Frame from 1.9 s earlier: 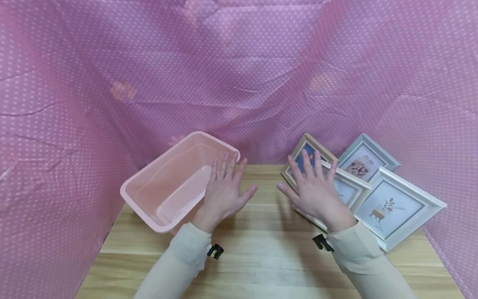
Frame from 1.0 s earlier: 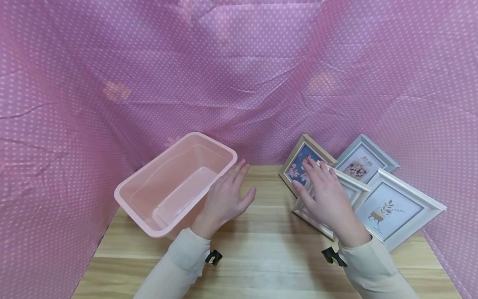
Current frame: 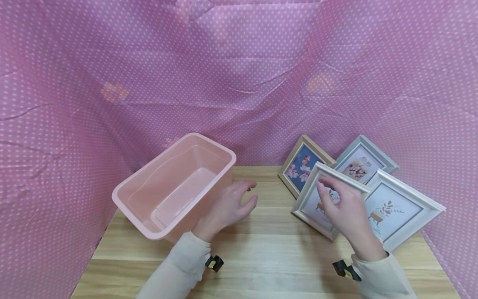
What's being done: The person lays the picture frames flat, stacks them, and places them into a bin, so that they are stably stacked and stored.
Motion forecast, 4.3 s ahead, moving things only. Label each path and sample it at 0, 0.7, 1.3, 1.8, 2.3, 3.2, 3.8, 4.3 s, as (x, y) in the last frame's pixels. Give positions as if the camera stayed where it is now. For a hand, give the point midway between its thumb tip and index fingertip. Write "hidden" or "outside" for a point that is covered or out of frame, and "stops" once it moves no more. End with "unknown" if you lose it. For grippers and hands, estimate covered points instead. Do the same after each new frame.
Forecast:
left hand: (251, 190) (257, 201) (263, 208) (267, 209) (277, 215) (280, 214) (284, 210) (288, 208)
right hand: (315, 182) (331, 188) (344, 195) (354, 198) (365, 200) (371, 206) (369, 203) (363, 201)

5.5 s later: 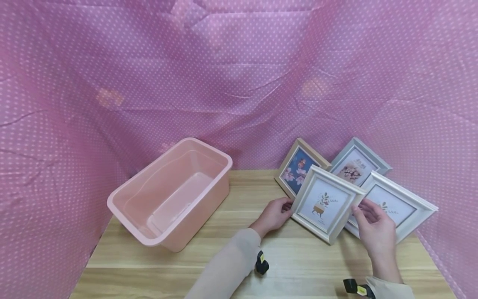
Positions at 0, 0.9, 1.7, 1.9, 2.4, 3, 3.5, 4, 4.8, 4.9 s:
cream picture frame with deer print: (324, 204) (324, 208) (324, 211) (323, 211) (321, 211) (314, 210) (307, 209) (301, 208) (289, 207) (287, 207)
left hand: (289, 206) (289, 212) (288, 217) (287, 218) (283, 221) (277, 221) (271, 221) (266, 222) (258, 221) (256, 220)
right hand: (352, 203) (353, 206) (356, 207) (354, 207) (352, 205) (346, 201) (338, 198) (330, 196) (316, 194) (314, 194)

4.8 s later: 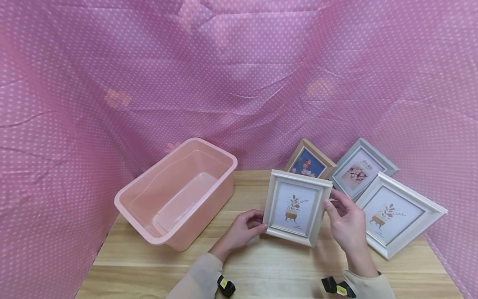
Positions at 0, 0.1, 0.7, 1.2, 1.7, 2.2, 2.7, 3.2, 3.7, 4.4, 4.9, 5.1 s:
cream picture frame with deer print: (294, 208) (292, 208) (285, 209) (282, 210) (282, 210) (285, 208) (286, 208) (284, 208) (283, 209) (282, 209) stops
left hand: (262, 221) (260, 220) (253, 212) (256, 214) (255, 220) (253, 231) (252, 232) (251, 232) (249, 231) (245, 228) (241, 226) (238, 225)
right hand: (321, 195) (319, 195) (311, 194) (309, 195) (309, 194) (313, 192) (313, 193) (312, 192) (315, 188) (317, 189) (315, 193) (315, 196)

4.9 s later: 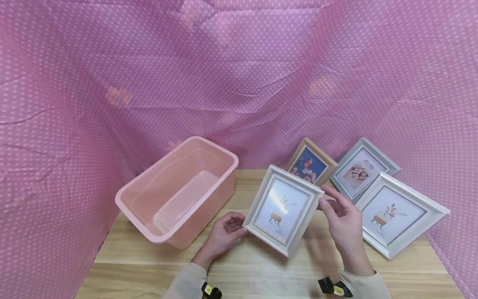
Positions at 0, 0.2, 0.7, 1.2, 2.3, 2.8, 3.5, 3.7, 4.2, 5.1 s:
cream picture frame with deer print: (282, 209) (280, 210) (278, 209) (277, 209) (274, 212) (274, 214) (273, 216) (273, 217) (273, 219) (273, 222)
left hand: (241, 225) (239, 224) (235, 219) (233, 214) (229, 208) (230, 207) (230, 204) (232, 204) (235, 204) (236, 203)
right hand: (317, 193) (316, 195) (315, 202) (315, 207) (313, 219) (313, 223) (309, 231) (308, 233) (307, 238) (303, 238)

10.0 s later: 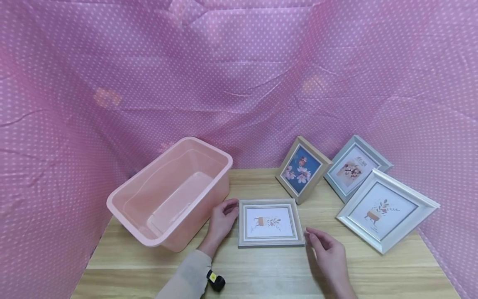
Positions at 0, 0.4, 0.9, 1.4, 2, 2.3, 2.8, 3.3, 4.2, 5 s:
left hand: (233, 204) (234, 205) (238, 204) (244, 200) (249, 198) (252, 198) (258, 196) (263, 194) (268, 191) (268, 189)
right hand: (305, 232) (306, 228) (307, 220) (307, 211) (308, 201) (310, 196) (315, 188) (319, 180) (316, 174) (321, 170)

